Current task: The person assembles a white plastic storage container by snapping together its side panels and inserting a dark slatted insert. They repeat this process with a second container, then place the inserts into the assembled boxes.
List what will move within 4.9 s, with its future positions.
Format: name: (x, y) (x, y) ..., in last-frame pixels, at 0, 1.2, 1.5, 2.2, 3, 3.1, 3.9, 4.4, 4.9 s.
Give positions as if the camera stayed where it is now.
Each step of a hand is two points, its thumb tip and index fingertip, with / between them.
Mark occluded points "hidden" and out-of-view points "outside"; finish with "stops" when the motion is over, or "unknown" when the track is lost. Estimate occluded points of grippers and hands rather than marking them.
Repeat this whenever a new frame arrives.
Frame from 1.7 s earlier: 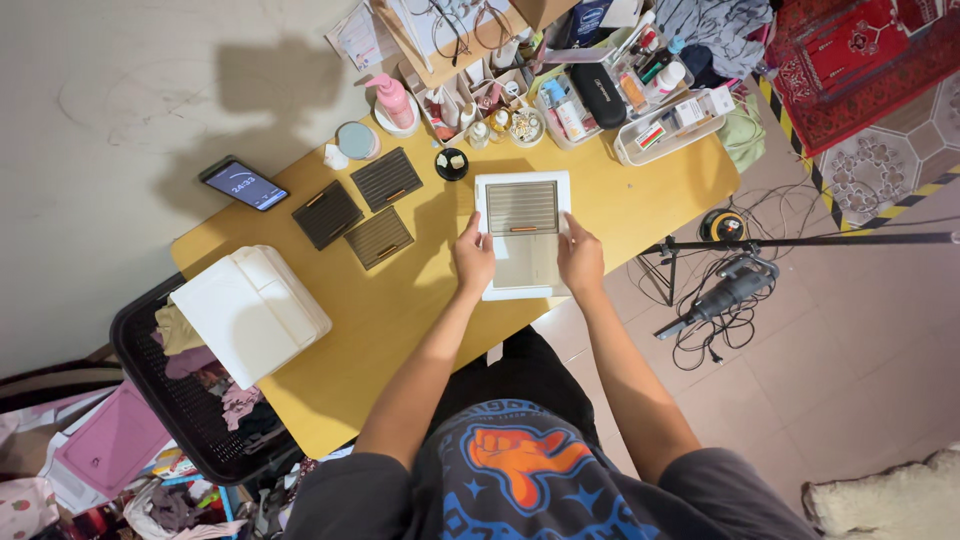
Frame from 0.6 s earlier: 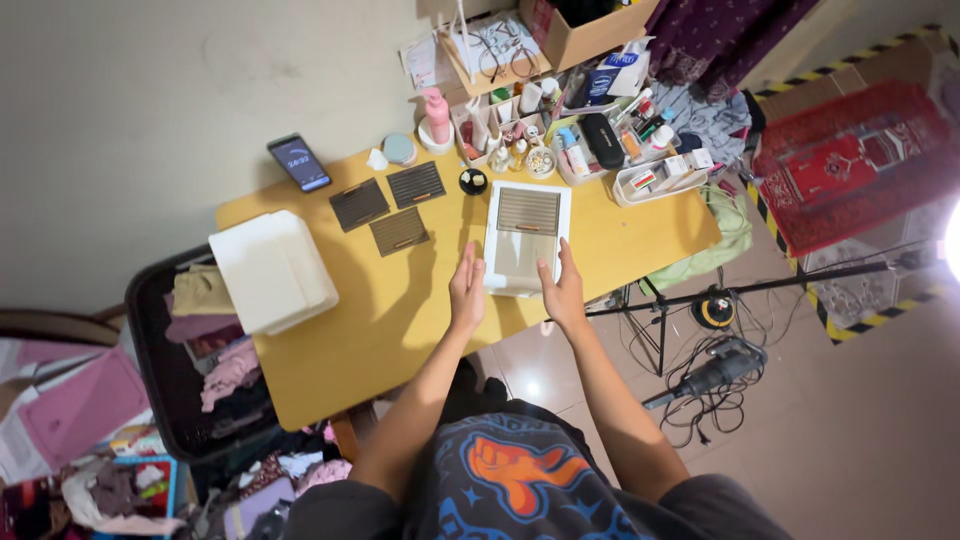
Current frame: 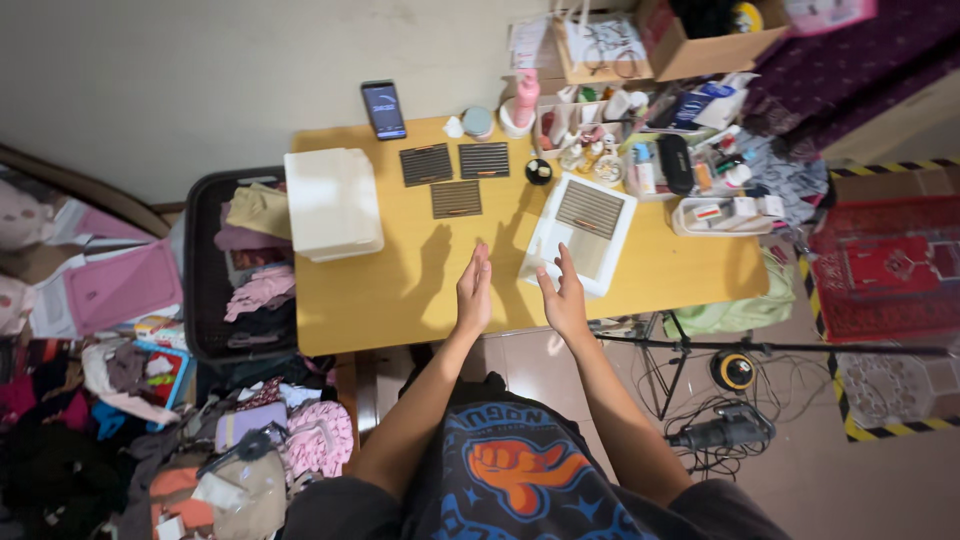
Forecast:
dark translucent slatted panel: (456, 198) (456, 198) (454, 183) (473, 197) (550, 268) (562, 270) (571, 231) (577, 235) (573, 240)
left hand: (485, 263)/(480, 245) (412, 169)/(410, 169) (416, 159)/(416, 158) (414, 179)/(413, 175) (546, 224)/(554, 225) (565, 233)/(571, 234) (568, 212)/(563, 210) (559, 206)/(560, 201) (538, 223)/(538, 212)
right hand: (539, 270)/(563, 244) (459, 176)/(472, 166) (457, 165)/(466, 152) (482, 176)/(492, 172) (586, 245)/(586, 232) (598, 244)/(598, 228) (620, 218)/(615, 200) (609, 201)/(614, 188) (605, 204)/(606, 193)

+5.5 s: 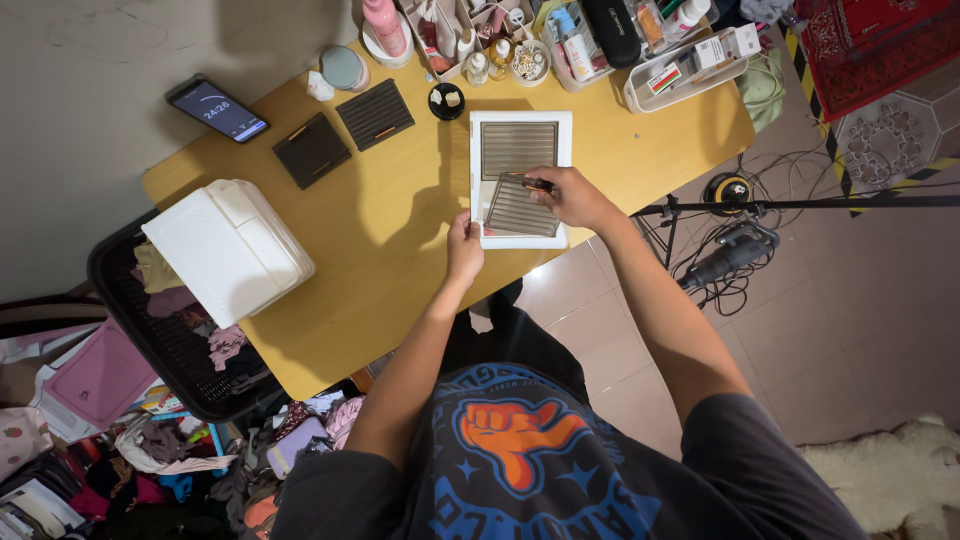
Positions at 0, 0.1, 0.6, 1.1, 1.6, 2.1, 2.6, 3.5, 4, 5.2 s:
left hand: (475, 222)/(478, 214) (475, 221)/(478, 213) (474, 221)/(478, 213) (484, 228)/(487, 214) (487, 232)/(493, 223) (489, 235)/(494, 230) (489, 237)/(492, 233) (489, 230)/(492, 231) (487, 225)/(488, 232) (493, 217)/(483, 183)
right hand: (530, 198)/(526, 178) (530, 198)/(526, 179) (523, 198)/(512, 178) (519, 200)/(509, 180) (514, 216)/(512, 198) (512, 223)/(513, 204) (514, 226)/(513, 207) (510, 227)/(501, 198) (509, 227)/(498, 186) (518, 214)/(528, 172)

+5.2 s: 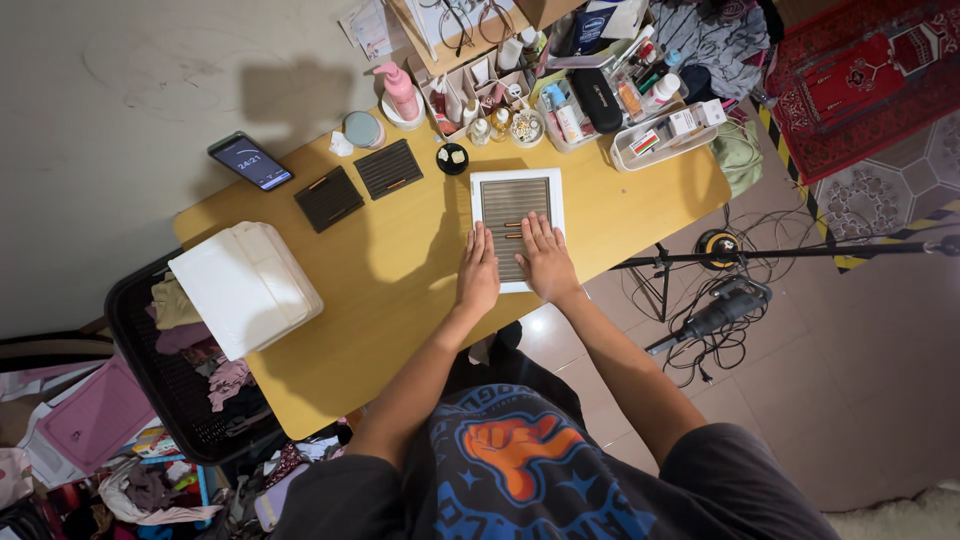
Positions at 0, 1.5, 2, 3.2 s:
white plastic storage container: (518, 229) (506, 240) (508, 206) (515, 218)
dark translucent slatted panel: (519, 253) (511, 268) (499, 260) hidden
left hand: (495, 260)/(487, 230) (467, 272)/(482, 267) (471, 240)/(444, 214) (474, 257)/(457, 231)
right hand: (518, 257)/(527, 219) (516, 195)/(525, 182) (570, 223)/(575, 204) (563, 268)/(576, 244)

